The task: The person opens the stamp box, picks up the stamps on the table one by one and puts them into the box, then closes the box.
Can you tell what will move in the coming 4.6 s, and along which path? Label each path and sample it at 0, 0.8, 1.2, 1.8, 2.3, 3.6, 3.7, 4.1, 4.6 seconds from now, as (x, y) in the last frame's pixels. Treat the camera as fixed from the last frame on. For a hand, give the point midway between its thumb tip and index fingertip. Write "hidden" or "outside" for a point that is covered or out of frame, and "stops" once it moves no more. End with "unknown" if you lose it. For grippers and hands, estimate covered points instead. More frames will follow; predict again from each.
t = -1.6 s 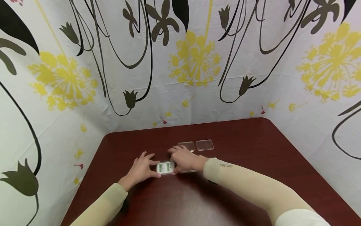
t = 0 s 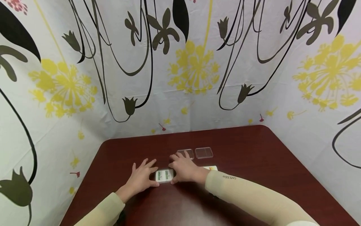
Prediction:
clear plastic lid: (186, 154) (186, 154) (186, 154) (186, 154) (185, 154) (183, 156) (184, 157) (185, 164) (187, 172)
left hand: (162, 176) (168, 166) (172, 160) (180, 152) (183, 154) (183, 157) (182, 159) (183, 167) (185, 174)
right hand: (173, 176) (178, 167) (187, 161) (194, 154) (192, 154) (192, 157) (192, 158) (194, 166) (195, 173)

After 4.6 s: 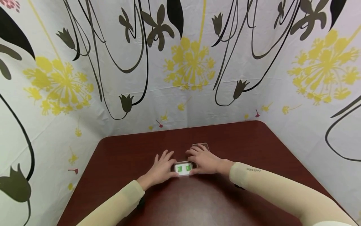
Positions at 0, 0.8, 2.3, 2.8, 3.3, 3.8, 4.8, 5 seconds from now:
left hand: (182, 169) (182, 171) (187, 150) unknown
right hand: (192, 168) (192, 171) (197, 151) (207, 147) (208, 148) (208, 149) (210, 150) (211, 153)

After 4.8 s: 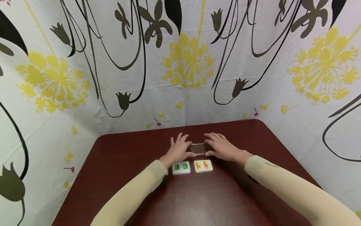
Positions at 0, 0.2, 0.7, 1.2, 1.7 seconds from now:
clear plastic lid: (199, 149) (200, 151) (202, 162) (203, 165) (203, 166)
left hand: (197, 150) (198, 153) (200, 163) (200, 167) (201, 168)
right hand: (208, 149) (209, 152) (212, 162) (212, 166) (212, 167)

